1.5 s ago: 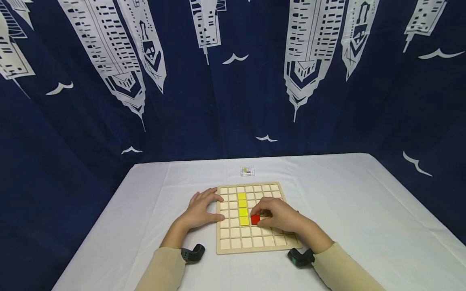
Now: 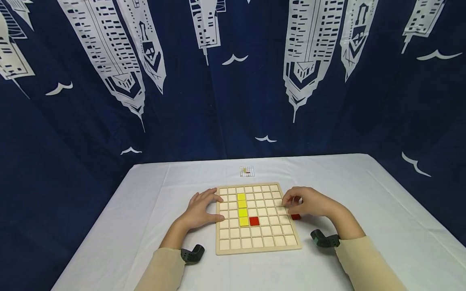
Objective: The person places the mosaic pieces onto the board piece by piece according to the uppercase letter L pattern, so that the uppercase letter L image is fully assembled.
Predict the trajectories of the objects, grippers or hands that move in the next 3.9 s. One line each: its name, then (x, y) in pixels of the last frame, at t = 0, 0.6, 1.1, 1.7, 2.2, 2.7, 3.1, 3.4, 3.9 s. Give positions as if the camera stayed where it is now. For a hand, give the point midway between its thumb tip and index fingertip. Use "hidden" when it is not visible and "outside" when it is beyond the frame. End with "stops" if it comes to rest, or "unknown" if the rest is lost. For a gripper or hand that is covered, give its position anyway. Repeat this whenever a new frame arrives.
red square mosaic tile: (296, 216) (296, 216) (295, 215) (295, 214) (294, 207) (285, 205) (278, 209) (271, 215) (266, 219)
right hand: (291, 209) (299, 215) (299, 216) (300, 216) (298, 210) (289, 207) (282, 211) (275, 217) (270, 220)

